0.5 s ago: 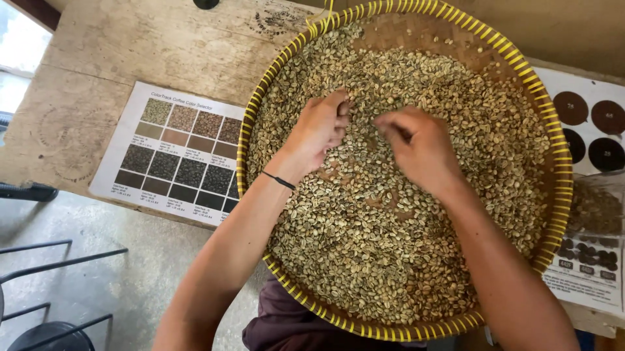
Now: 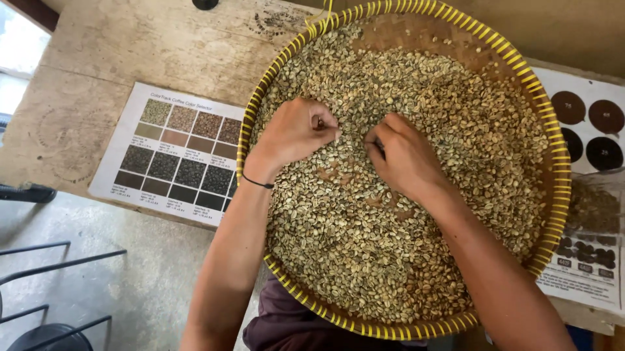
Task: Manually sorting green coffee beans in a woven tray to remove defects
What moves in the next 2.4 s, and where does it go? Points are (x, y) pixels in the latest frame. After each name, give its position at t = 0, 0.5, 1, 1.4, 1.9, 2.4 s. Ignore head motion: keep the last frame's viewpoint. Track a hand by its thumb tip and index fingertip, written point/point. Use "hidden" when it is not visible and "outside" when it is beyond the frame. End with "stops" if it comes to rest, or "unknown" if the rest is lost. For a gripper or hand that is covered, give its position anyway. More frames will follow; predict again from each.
small bunch of green coffee beans: (319, 123) (324, 135) hidden hidden hidden hidden
left hand: (338, 128)/(335, 130) (337, 145)/(337, 138) (339, 141)/(343, 138) (356, 116)/(362, 122) (349, 100)/(351, 128) (362, 163)/(361, 165)
right hand: (371, 152)/(371, 143) (401, 128)/(399, 123) (381, 137)/(374, 131) (378, 139)/(371, 134) (380, 152)/(373, 149) (378, 162)/(374, 164)

